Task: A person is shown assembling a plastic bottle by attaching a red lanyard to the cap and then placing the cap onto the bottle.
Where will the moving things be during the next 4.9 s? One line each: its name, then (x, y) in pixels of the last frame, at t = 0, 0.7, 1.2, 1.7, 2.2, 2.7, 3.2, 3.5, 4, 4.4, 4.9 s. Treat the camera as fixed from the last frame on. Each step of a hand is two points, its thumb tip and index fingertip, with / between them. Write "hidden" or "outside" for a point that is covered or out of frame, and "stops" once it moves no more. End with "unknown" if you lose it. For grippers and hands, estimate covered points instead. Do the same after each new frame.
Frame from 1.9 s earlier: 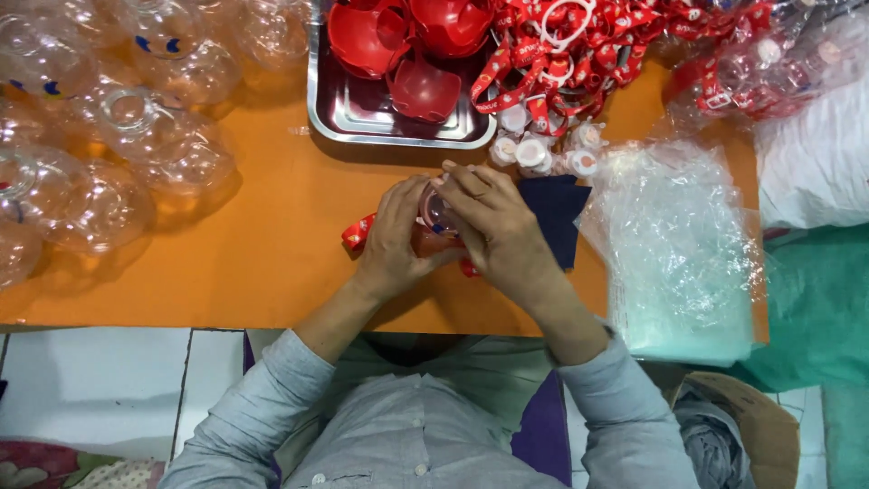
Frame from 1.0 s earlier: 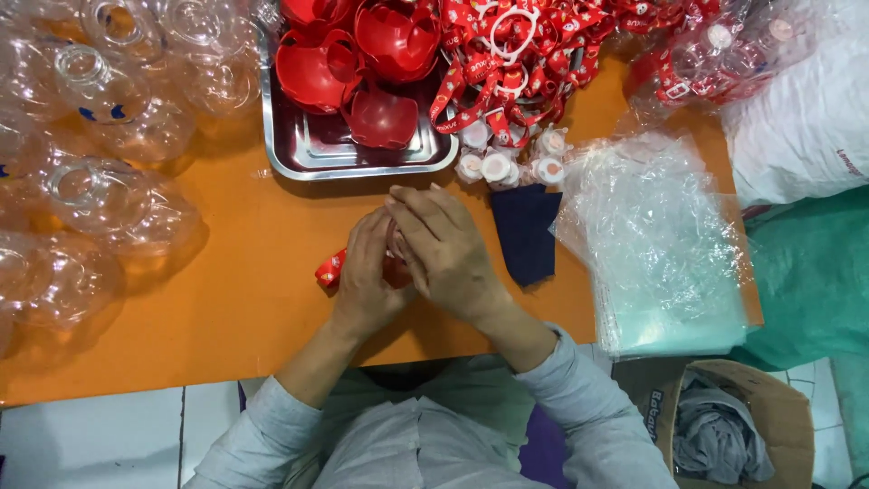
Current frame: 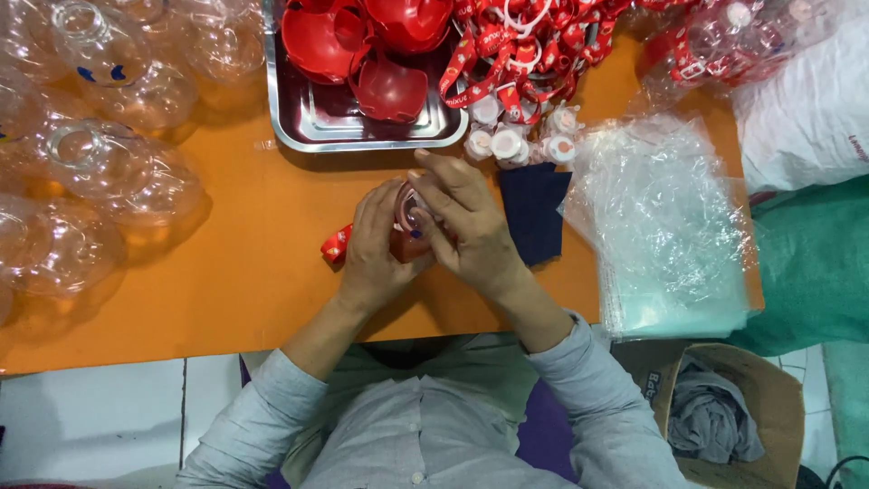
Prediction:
right hand: (410, 208)/(404, 176) (432, 225)/(428, 181) (430, 215)/(424, 203) (427, 218)/(438, 189) (421, 212)/(430, 202) (419, 214)/(438, 217) (416, 211)/(438, 209) (435, 216)/(435, 208) (425, 220)/(433, 203) (424, 216)/(432, 208) (412, 215)/(443, 173)

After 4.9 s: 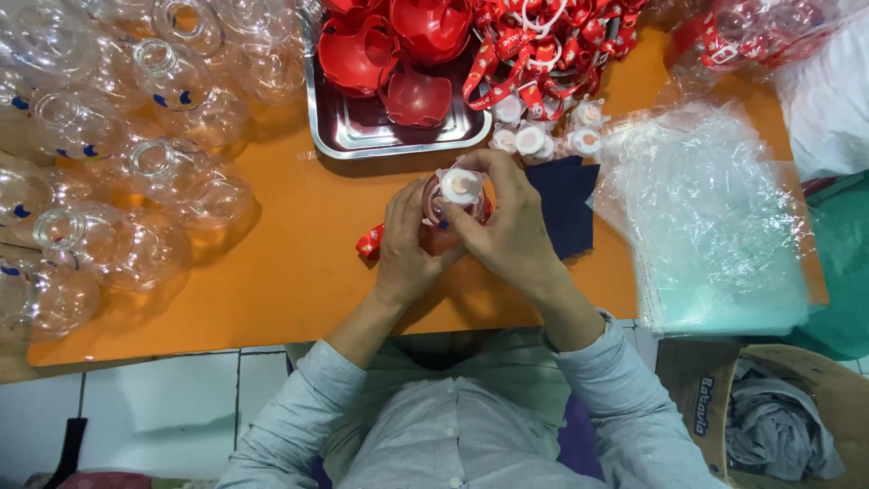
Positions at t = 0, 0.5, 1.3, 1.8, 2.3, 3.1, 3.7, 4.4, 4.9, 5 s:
red printed lanyard: (369, 243) (370, 242) (496, 241) (500, 239) (502, 239) (495, 239) (489, 247) stops
white crown-shaped bottle cap: (460, 186) (458, 186) (517, 114) (529, 127) hidden hidden hidden hidden hidden hidden
white crown-shaped bottle cap: hidden hidden hidden hidden hidden (502, 155) (455, 184) stops
right hand: (438, 201)/(464, 160) (442, 203)/(459, 177) (502, 117)/(518, 114) (504, 132)/(530, 116) (584, 98)/(620, 92) (505, 172)/(498, 131) (428, 209)/(466, 172) (439, 230)/(471, 156) (465, 206)/(449, 171) (459, 206)/(451, 169)

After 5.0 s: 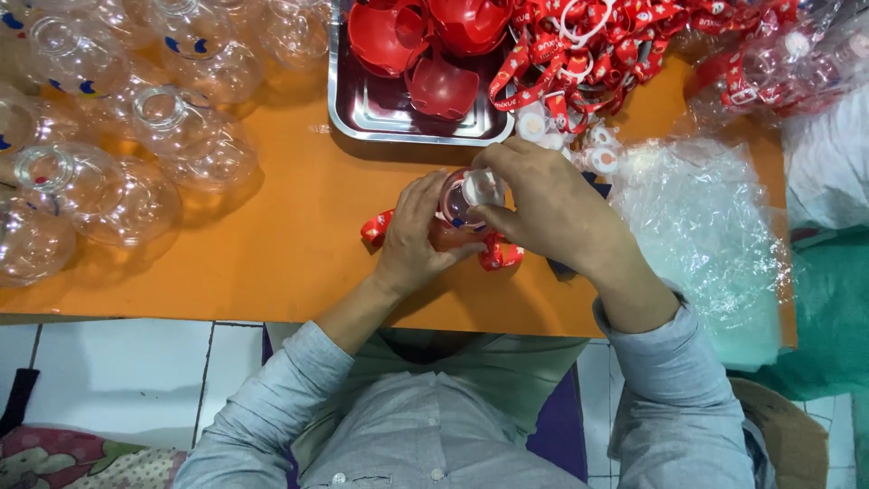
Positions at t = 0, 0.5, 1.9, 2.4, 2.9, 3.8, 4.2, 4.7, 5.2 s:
clear plastic bottle with red base: (462, 211) (468, 214) (446, 195) (463, 209) stops
red printed lanyard: (500, 251) (502, 256) (503, 194) (513, 215) (416, 189) (461, 160) (466, 152) stops
white crown-shaped bottle cap: (482, 189) (483, 185) (438, 156) (474, 183) stops
left hand: (490, 249)/(455, 178) (489, 254)/(449, 173) (360, 185)/(376, 170) (396, 211)/(392, 194) (377, 190)/(365, 173) (350, 169)/(346, 139) (357, 159)/(349, 163) (347, 150)/(349, 144) (355, 140)/(357, 147)
right hand: (478, 209)/(476, 169) (489, 244)/(523, 140) (562, 198)/(556, 182) (502, 237)/(511, 174) (506, 213)/(510, 196) (573, 189)/(584, 150) (591, 173)/(600, 154) (580, 172)/(598, 156) (583, 168)/(575, 173)

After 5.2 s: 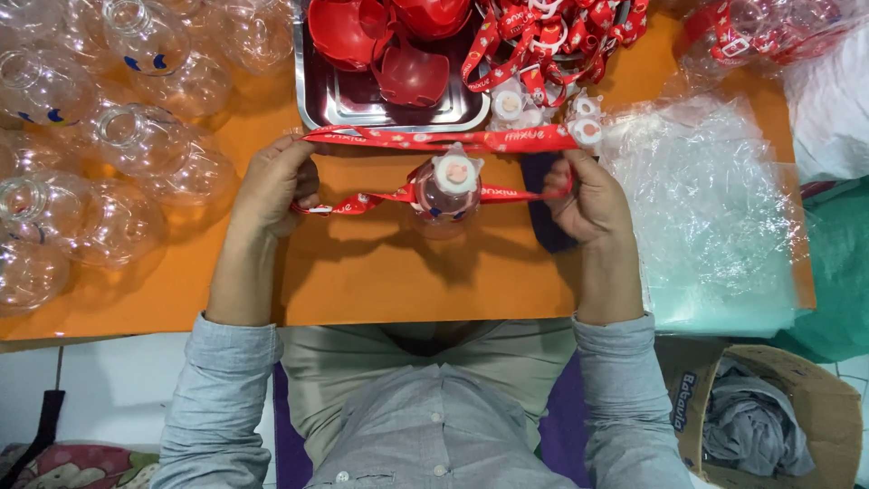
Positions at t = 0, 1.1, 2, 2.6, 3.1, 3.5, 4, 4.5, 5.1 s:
red printed lanyard: (437, 139) (438, 153) (413, 168) (428, 159) (428, 173) (423, 179) (403, 210) (395, 186) (420, 183)
white crown-shaped bottle cap: (456, 171) (472, 185) (456, 180) (467, 180) (464, 188) stops
left hand: (322, 142)/(325, 150) (315, 155)/(325, 167) (310, 139)/(297, 162) (304, 155)/(314, 153) (299, 188)/(316, 164) (294, 198)/(303, 177) (399, 283)/(394, 255) (353, 214)/(346, 211) (330, 214)/(328, 179)
right hand: (562, 146)/(555, 153) (550, 179)/(563, 153) (584, 152)/(583, 162) (575, 151)/(571, 157) (587, 171)/(582, 172) (581, 211)/(580, 209) (470, 284)/(479, 271) (495, 243)/(493, 235) (591, 210)/(580, 197)

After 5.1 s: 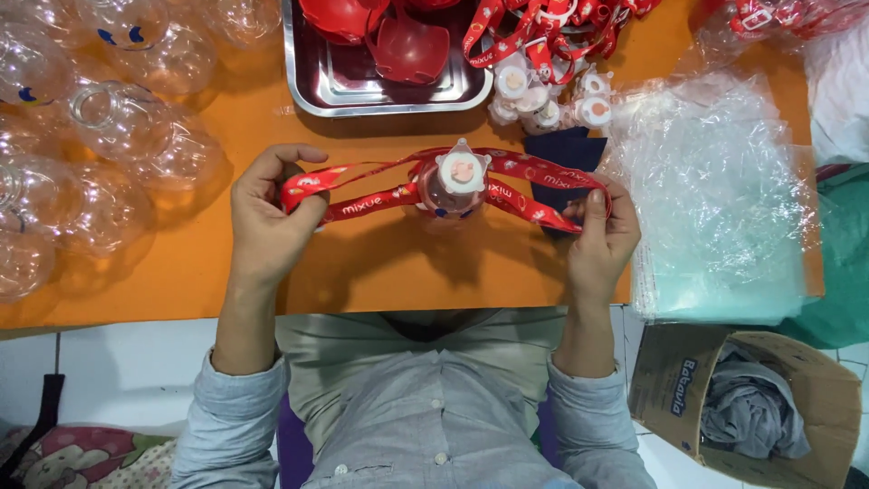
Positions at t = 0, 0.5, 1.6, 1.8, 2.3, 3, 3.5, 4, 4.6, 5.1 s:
clear plastic bottle with red base: (451, 193) (449, 203) (433, 192) (432, 190) (430, 191) (429, 190) (434, 179) (437, 166) (433, 154) (433, 151)
red printed lanyard: (418, 163) (423, 167) (412, 218) (413, 217) (423, 221) (428, 224) (432, 213) (434, 201) (428, 185) (428, 183)
white crown-shaped bottle cap: (462, 171) (457, 184) (441, 160) (440, 156) (436, 157) (437, 155) (445, 147) (446, 133) (440, 118) (441, 115)
left hand: (323, 196)/(320, 159) (346, 179)/(332, 157) (439, 270)/(422, 243) (441, 263)/(421, 244) (416, 258)/(424, 245) (428, 249)/(412, 231) (420, 233)/(411, 219) (401, 209)/(387, 172) (396, 192)/(392, 138) (395, 187)/(390, 140)
right hand: (599, 192)/(587, 178) (604, 198)/(596, 176) (432, 245)/(436, 238) (437, 241)/(442, 231) (423, 254)/(425, 243) (426, 243)/(422, 244) (431, 230)/(432, 234) (458, 212)/(476, 180) (447, 198)/(475, 144) (443, 197)/(474, 142)

